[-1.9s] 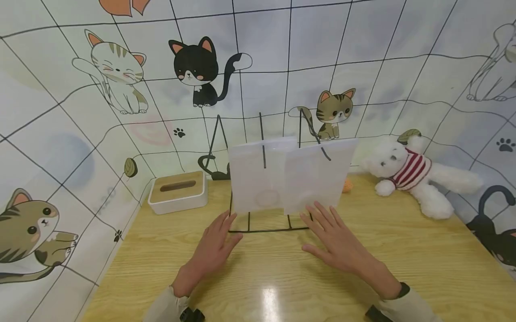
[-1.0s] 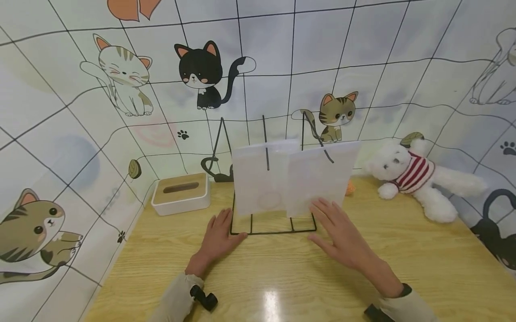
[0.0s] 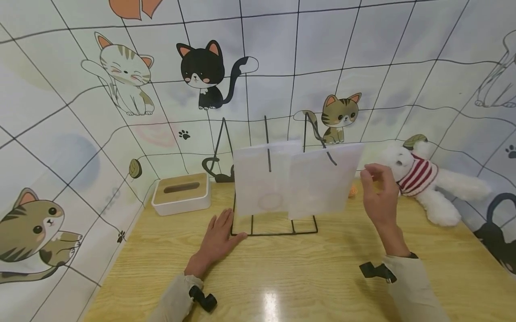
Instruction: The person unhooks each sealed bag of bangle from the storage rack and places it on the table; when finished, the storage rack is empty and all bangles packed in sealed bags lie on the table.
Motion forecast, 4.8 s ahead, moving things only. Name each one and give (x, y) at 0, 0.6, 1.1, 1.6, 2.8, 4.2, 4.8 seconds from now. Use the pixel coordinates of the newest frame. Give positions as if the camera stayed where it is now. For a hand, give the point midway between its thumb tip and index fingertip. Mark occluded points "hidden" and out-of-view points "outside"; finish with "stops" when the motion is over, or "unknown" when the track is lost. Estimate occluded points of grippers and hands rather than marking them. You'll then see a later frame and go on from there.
plain white sealed bag: (322, 181) (322, 181) (322, 181) (318, 181) (324, 185) (332, 194) (336, 197)
right hand: (367, 171) (364, 172) (360, 173) (358, 175) (364, 173) (368, 177) (378, 179)

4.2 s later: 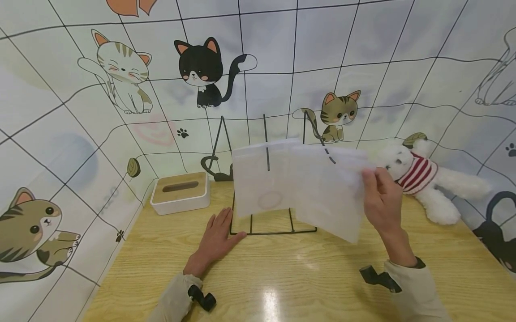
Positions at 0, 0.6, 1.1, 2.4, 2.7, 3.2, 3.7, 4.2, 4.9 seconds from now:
plain white sealed bag: (331, 192) (335, 196) (340, 199) (348, 204) (360, 211) (383, 221) (398, 228) (415, 233) (421, 243)
right hand: (367, 175) (378, 177) (381, 174) (394, 176) (403, 182) (431, 192) (446, 198) (461, 199) (459, 205)

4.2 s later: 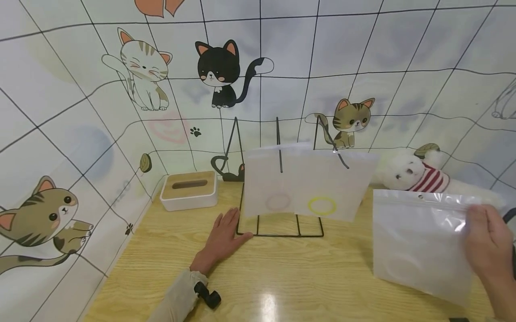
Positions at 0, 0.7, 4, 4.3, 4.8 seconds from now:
plain white sealed bag: (426, 244) (431, 254) hidden hidden hidden

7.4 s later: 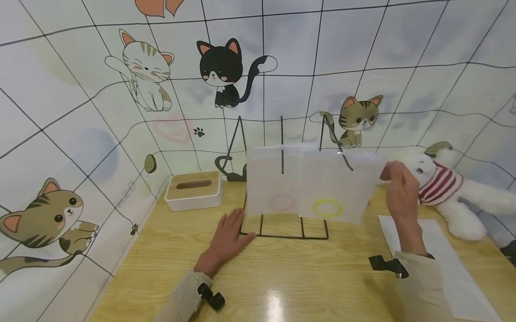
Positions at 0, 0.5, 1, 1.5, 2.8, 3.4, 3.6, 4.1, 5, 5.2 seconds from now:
sealed bag with yellow bangle: (339, 187) (340, 187) (340, 187) (337, 191) (343, 195) (346, 197) (347, 198) (349, 201) (354, 204) (359, 205)
right hand: (392, 169) (390, 162) (385, 167) (384, 168) (385, 164) (386, 165) (387, 166) (391, 169) (398, 172) (404, 170)

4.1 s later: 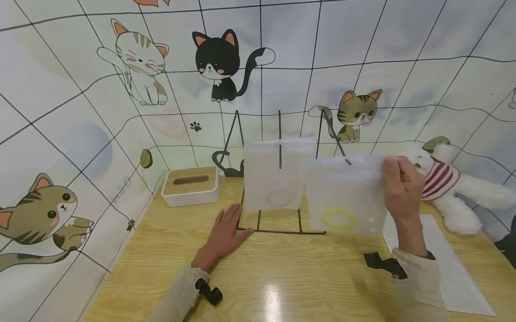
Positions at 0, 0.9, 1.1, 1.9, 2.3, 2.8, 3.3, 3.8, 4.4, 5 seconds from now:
sealed bag with yellow bangle: (347, 196) (352, 199) (357, 200) (383, 204) (373, 206) (361, 222) (364, 229) (364, 236) (366, 240) (362, 240)
right hand: (390, 164) (396, 167) (403, 165) (429, 166) (412, 171) (400, 189) (405, 194) (401, 197) (395, 200) (386, 200)

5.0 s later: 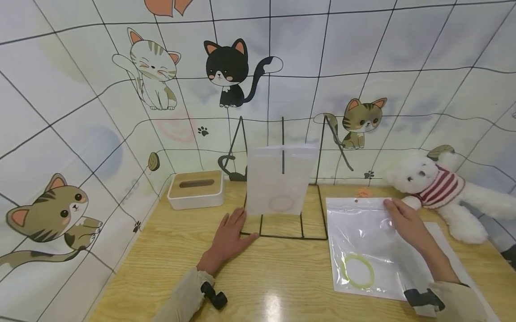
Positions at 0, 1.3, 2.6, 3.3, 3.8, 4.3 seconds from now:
sealed bag with yellow bangle: (367, 247) (363, 256) stops
right hand: (391, 207) (382, 218) (378, 220) (373, 217) (364, 216) (337, 223)

